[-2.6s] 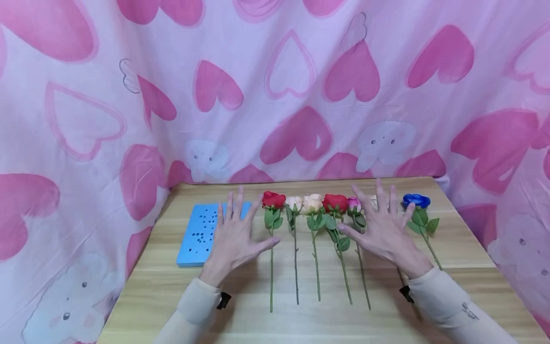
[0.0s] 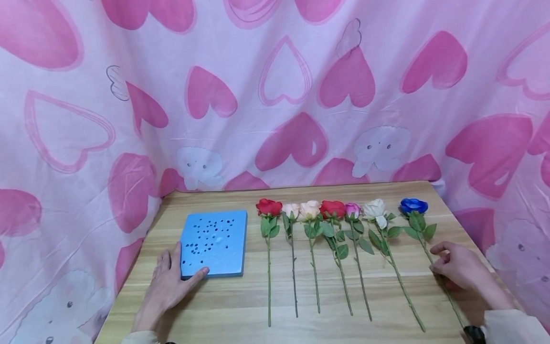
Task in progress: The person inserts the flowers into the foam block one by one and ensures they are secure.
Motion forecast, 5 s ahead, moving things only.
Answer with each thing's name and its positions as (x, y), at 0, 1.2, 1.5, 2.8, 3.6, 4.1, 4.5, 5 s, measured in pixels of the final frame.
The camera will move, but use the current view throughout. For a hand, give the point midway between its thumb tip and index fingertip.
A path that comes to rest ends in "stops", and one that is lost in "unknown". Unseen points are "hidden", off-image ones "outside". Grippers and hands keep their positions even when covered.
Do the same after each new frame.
blue rose: (422, 236) (432, 221) (431, 207) (413, 167) (386, 158) (356, 152) (335, 149) (314, 149)
right hand: (436, 263) (439, 248) (438, 238) (407, 198) (378, 190) (351, 182) (333, 179) (313, 181)

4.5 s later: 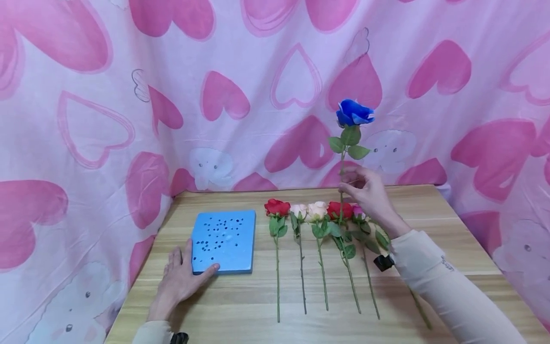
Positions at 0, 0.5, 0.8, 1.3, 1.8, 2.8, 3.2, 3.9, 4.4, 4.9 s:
blue rose: (347, 146) (327, 147) (318, 147) (298, 145) (281, 148) (257, 152) (245, 152) (231, 156) (220, 157) (213, 160)
right hand: (341, 179) (323, 180) (313, 180) (295, 178) (279, 180) (256, 184) (246, 184) (233, 187) (222, 188) (214, 190)

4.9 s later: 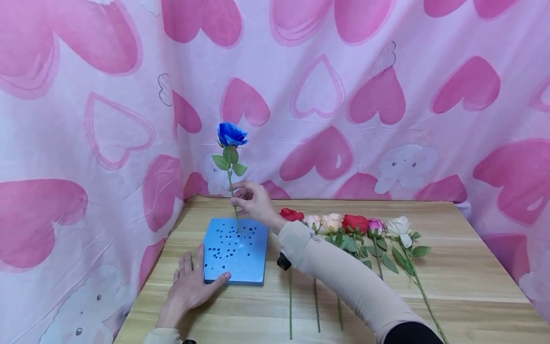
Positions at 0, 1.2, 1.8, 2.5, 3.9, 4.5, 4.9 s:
blue rose: (230, 165) (220, 171) (217, 172) stops
right hand: (229, 196) (217, 200) (215, 200) (215, 198) (214, 204) (215, 203) (222, 197)

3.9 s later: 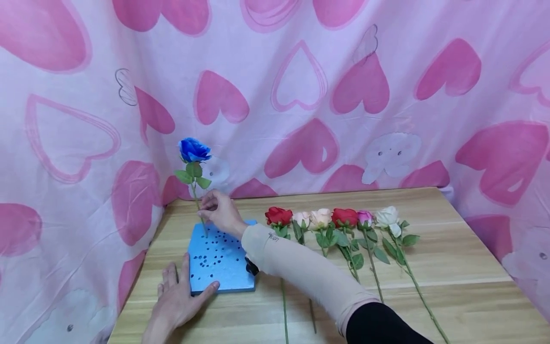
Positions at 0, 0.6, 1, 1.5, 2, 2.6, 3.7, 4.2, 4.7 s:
right hand: (197, 209) (198, 208) (205, 201) (221, 190) (244, 184) (279, 178) (347, 169) (375, 173) (394, 182)

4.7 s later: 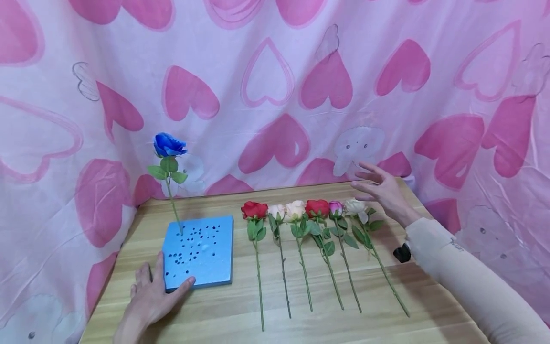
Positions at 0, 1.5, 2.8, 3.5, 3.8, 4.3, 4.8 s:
white rose: (369, 240) (369, 240) (369, 239) (370, 234) (368, 225) (373, 210) (372, 195)
right hand: (359, 172) (382, 220) (372, 245) (377, 239) (378, 233) (377, 218) (371, 204)

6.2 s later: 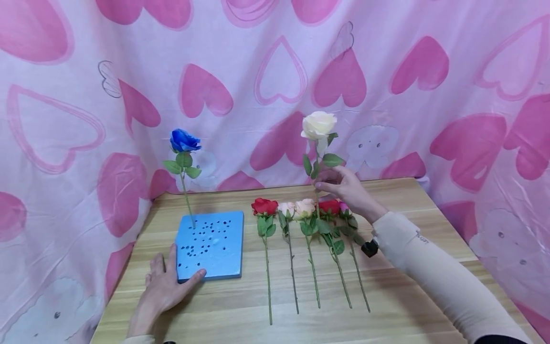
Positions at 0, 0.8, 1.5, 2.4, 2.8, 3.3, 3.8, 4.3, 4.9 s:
white rose: (318, 168) (283, 165) (266, 168) (234, 168) (228, 168) (218, 170) (211, 172) (207, 174) (200, 171)
right hand: (316, 177) (280, 174) (263, 177) (233, 178) (225, 178) (216, 180) (209, 181) (205, 182) (198, 178)

